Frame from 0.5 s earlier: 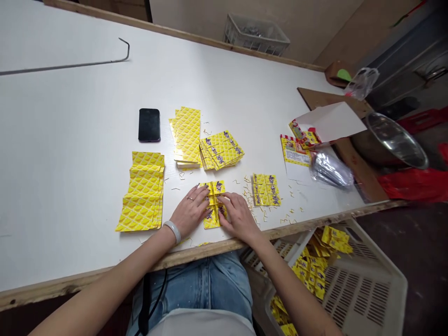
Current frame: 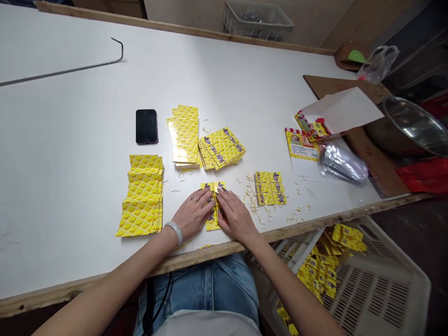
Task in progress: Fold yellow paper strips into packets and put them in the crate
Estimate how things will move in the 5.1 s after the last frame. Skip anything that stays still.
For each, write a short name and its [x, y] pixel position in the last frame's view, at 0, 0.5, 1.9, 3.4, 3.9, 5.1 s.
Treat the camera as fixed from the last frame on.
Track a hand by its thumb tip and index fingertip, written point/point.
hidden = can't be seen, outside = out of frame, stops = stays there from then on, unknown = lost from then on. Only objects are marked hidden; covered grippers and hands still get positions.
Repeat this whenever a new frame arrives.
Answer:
folded yellow paper packet: [214, 205] [213, 204] [219, 207] [332, 278] hidden hidden
pleated yellow paper strip: [141, 196] [141, 196] [141, 196] [141, 196] [143, 199] [219, 215]
left hand: [211, 210]/[216, 203] [208, 209]/[215, 203] [208, 208]/[216, 207] [148, 202]/[153, 197] [131, 195]/[139, 194] [211, 211]/[217, 206]
right hand: [222, 213]/[215, 195] [221, 212]/[214, 201] [231, 212]/[242, 186] [353, 283]/[350, 283] [332, 234]/[328, 229] [224, 214]/[223, 214]

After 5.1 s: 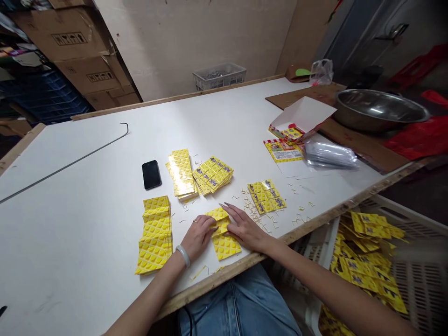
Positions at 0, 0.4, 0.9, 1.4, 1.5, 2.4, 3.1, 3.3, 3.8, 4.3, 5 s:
pleated yellow paper strip: [223, 233] [223, 233] [222, 234] [224, 234] [224, 234] [215, 228] [215, 228] [225, 236] [225, 239] [225, 241] [223, 237]
yellow strip with purple print: [266, 197] [266, 197] [266, 197] [262, 195] [263, 194] [239, 208] [243, 231] [238, 225] [232, 225] stops
left hand: [215, 231]/[220, 225] [215, 238]/[221, 232] [215, 237]/[219, 229] [216, 241]/[216, 226] [214, 238]/[216, 225] [240, 224]/[233, 202] [228, 222]/[225, 204] [218, 219]/[216, 212] [218, 221]/[222, 220] [219, 216]/[219, 223] [210, 229]/[208, 213]
right hand: [227, 231]/[227, 232] [228, 233]/[225, 236] [240, 208]/[238, 201] [267, 190]/[268, 195] [270, 189]/[271, 195] [244, 212]/[236, 225] [243, 212]/[246, 219] [238, 206]/[241, 214] [230, 210]/[236, 219] [228, 212]/[233, 220] [228, 212]/[232, 220]

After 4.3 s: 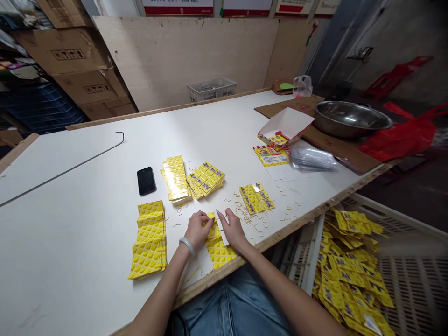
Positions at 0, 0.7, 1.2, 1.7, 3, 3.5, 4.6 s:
yellow strip with purple print: [223, 230] [221, 228] [221, 228] [222, 229] [220, 228] [207, 218] [209, 221]
left hand: [211, 218]/[212, 225] [202, 230]/[201, 215] [215, 239]/[220, 240] [216, 241]/[219, 241] [182, 224]/[189, 210] [205, 223]/[207, 227] [204, 224]/[205, 228]
right hand: [220, 213]/[225, 221] [220, 213]/[224, 221] [220, 214]/[224, 221] [220, 213]/[224, 221] [220, 214]/[223, 222] [210, 215]/[214, 220] [209, 218]/[216, 218]

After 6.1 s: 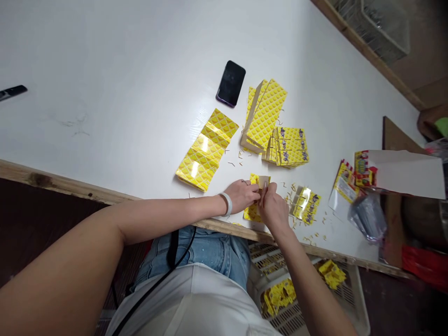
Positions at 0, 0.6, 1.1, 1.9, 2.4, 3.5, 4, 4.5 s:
pleated yellow paper strip: [255, 199] [256, 198] [258, 198] [263, 199] [264, 199] [269, 201] [270, 202] [272, 207]
yellow strip with purple print: [264, 188] [266, 198] [266, 196] [271, 193] [271, 194] [270, 201] [270, 202] [272, 207]
left hand: [256, 200]/[254, 200] [258, 200]/[255, 200] [256, 202]/[253, 202] [268, 193]/[266, 191] [265, 192]/[265, 191] [265, 193]/[265, 193] [264, 191]/[261, 195] [265, 211]/[265, 203]
right hand: [263, 190]/[267, 191] [265, 211]/[268, 205] [270, 208]/[276, 198] [268, 208]/[274, 193] [267, 208]/[276, 194] [273, 203]/[269, 202] [278, 196]/[277, 201] [283, 208]/[284, 192]

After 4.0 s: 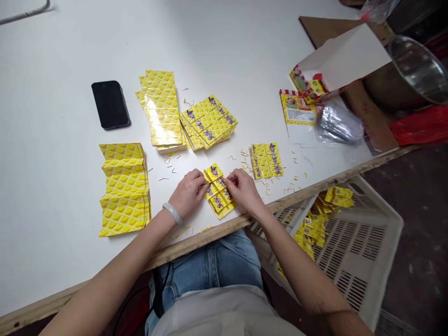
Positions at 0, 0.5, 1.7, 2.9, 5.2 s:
pleated yellow paper strip: [218, 191] [219, 197] [219, 196] [232, 196] hidden
yellow strip with purple print: [221, 190] [222, 196] [222, 194] [235, 195] hidden
pleated yellow paper strip: [124, 189] [124, 189] [124, 189] [124, 189] [123, 198]
left hand: [208, 185]/[209, 189] [218, 203]/[217, 194] [216, 200]/[219, 196] [219, 193]/[222, 187] [121, 169]/[122, 164]
right hand: [226, 179]/[228, 183] [231, 190]/[220, 175] [226, 199]/[215, 184] [239, 232]/[237, 199] [343, 205]/[332, 204]

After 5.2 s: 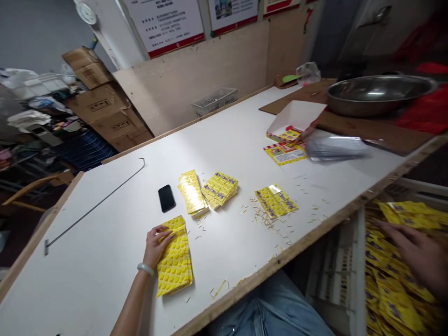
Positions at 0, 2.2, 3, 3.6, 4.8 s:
pleated yellow paper strip: [174, 254] [232, 231] stops
right hand: [376, 223]/[375, 226] [296, 241]/[295, 229] unknown

